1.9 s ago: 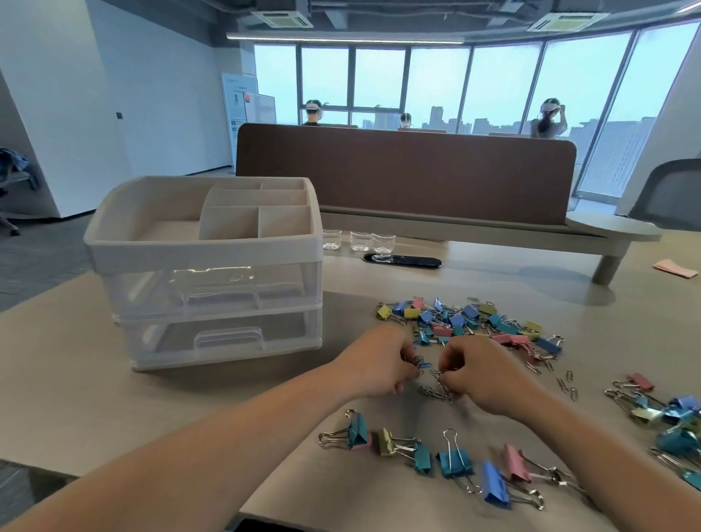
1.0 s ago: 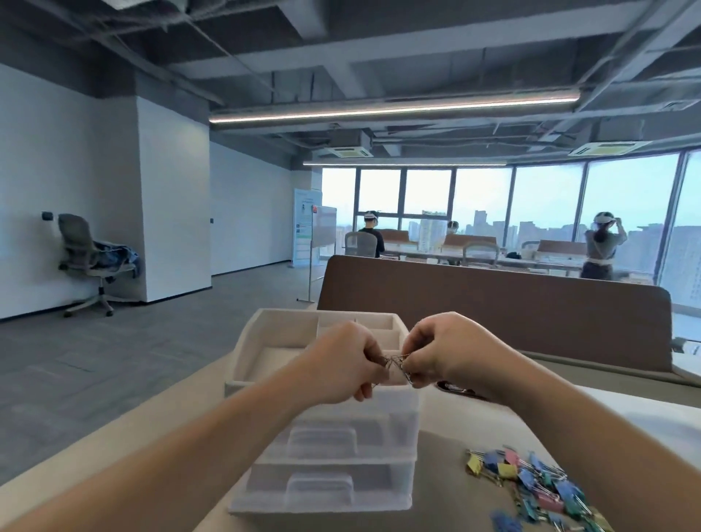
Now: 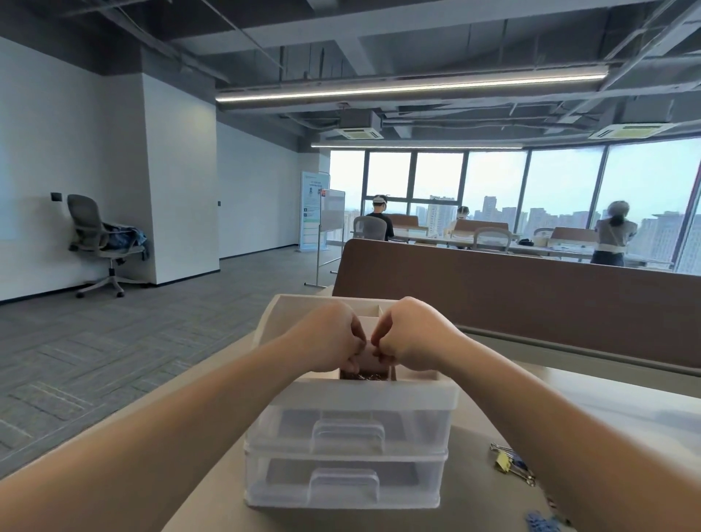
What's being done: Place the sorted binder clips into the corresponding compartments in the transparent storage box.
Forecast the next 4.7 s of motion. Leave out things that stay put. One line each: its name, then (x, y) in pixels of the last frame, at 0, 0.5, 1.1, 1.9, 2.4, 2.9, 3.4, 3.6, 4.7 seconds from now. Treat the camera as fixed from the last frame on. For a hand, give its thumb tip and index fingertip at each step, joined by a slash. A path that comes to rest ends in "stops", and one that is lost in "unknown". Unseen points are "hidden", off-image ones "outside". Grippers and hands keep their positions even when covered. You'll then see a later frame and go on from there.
bunch of silver paper clips: outside outside outside outside outside outside outside outside (365, 374)
left hand: (361, 349)/(364, 352) (533, 446)/(535, 460) outside outside outside outside outside outside (347, 337)/(355, 343)
right hand: (381, 353)/(371, 351) (550, 440)/(551, 452) outside outside outside outside outside outside (375, 350)/(368, 350)

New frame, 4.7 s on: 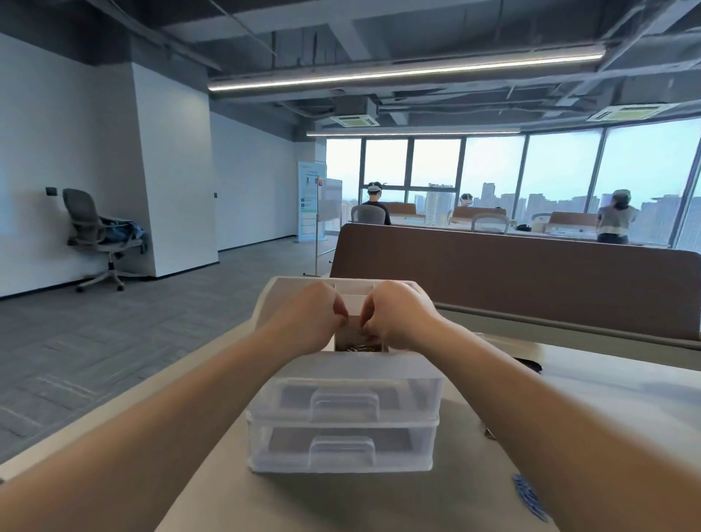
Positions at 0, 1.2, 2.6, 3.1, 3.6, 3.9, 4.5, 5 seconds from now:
left hand: (342, 313)/(350, 318) (626, 503)/(621, 505) outside outside outside outside outside outside
right hand: (369, 324)/(362, 324) (683, 517)/(675, 523) outside outside outside outside outside outside

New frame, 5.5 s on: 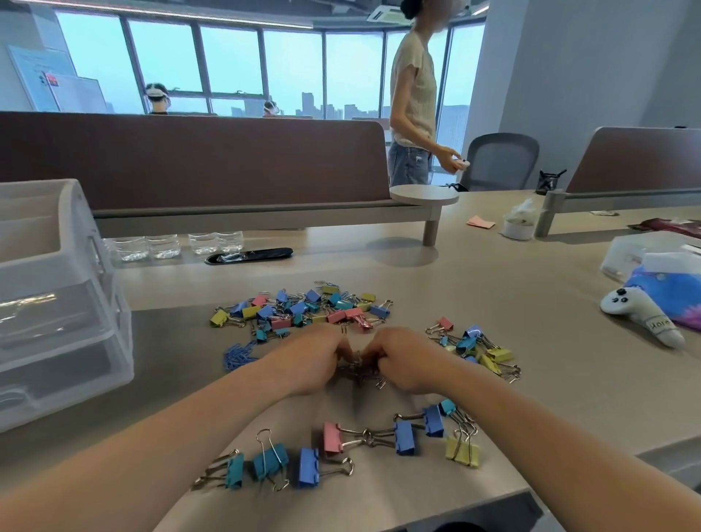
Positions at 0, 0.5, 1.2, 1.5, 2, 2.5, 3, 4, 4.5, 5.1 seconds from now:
left hand: (330, 350)/(354, 354) (311, 341)/(330, 335) (312, 348)/(330, 348) (311, 347)/(325, 347) (327, 355)/(329, 348) (368, 374)/(366, 360) (363, 384)/(357, 361) (347, 373)/(356, 344) (347, 366)/(354, 357) (354, 367)/(355, 360)
right hand: (384, 356)/(361, 358) (353, 336)/(338, 339) (352, 348)/(329, 347) (365, 351)/(342, 351) (377, 349)/(348, 346) (389, 371)/(388, 370) (364, 369)/(360, 347) (351, 391)/(373, 373) (365, 368)/(366, 368) (368, 361)/(368, 364)

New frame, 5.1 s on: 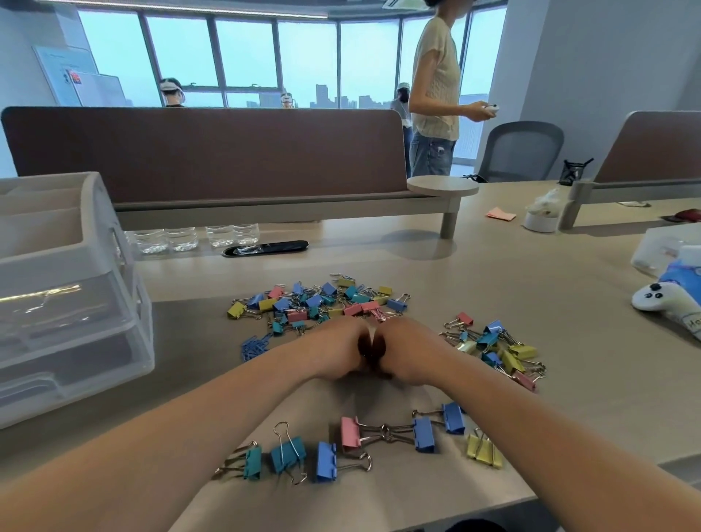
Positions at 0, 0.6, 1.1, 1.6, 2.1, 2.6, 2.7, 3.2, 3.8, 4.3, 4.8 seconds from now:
bunch of silver paper clips: (371, 358) (370, 359) (359, 357) (354, 355) (353, 355) (350, 349) (348, 346) (313, 328) (13, 229) outside outside
left hand: (370, 361)/(372, 354) (359, 356)/(364, 356) (352, 354)/(353, 354) (353, 354)/(353, 354) (346, 348)/(349, 349) (340, 346)/(341, 351) (338, 345)/(337, 353) (291, 324)/(288, 335) outside outside outside
right hand: (385, 355)/(385, 359) (381, 354)/(378, 356) (370, 354)/(370, 359) (363, 354)/(359, 352) (359, 349)/(355, 347) (359, 345)/(360, 346) (358, 343)/(359, 346) (325, 328)/(330, 334) (37, 232)/(43, 236) outside outside

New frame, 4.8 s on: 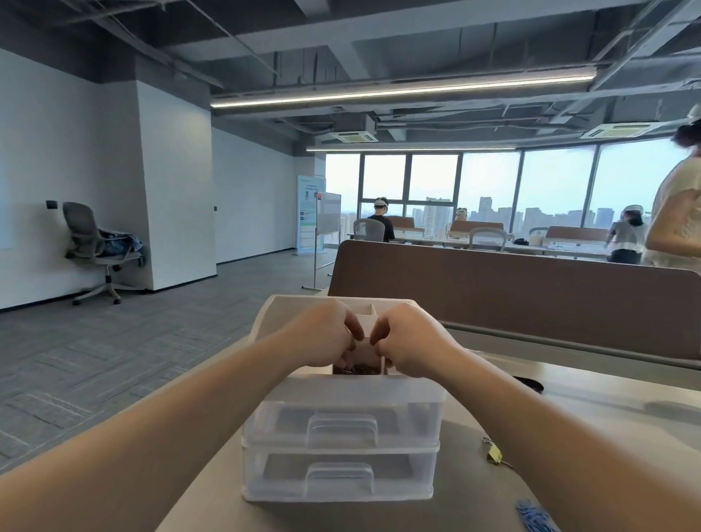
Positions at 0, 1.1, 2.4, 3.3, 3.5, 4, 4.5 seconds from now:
left hand: (345, 350)/(359, 346) (591, 476)/(593, 484) outside outside outside outside outside
right hand: (384, 345)/(368, 345) (650, 502)/(642, 504) outside outside outside outside outside

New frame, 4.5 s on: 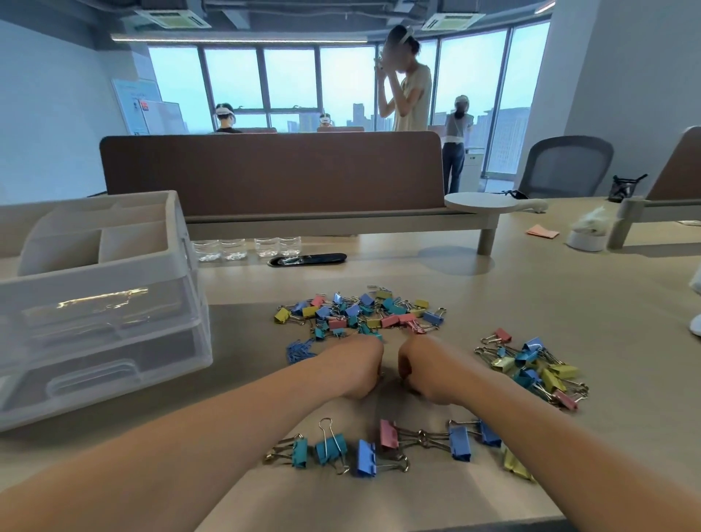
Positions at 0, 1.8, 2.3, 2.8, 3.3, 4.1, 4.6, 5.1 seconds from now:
small bunch of silver paper clips: (394, 380) (57, 242) (64, 268) hidden hidden hidden hidden hidden
right hand: (412, 377)/(406, 373) (60, 247)/(67, 244) (84, 236)/(76, 241) (267, 285)/(263, 290) (317, 356)/(306, 336) (302, 365)/(306, 357) (308, 360)/(306, 357) (303, 350)/(295, 353)

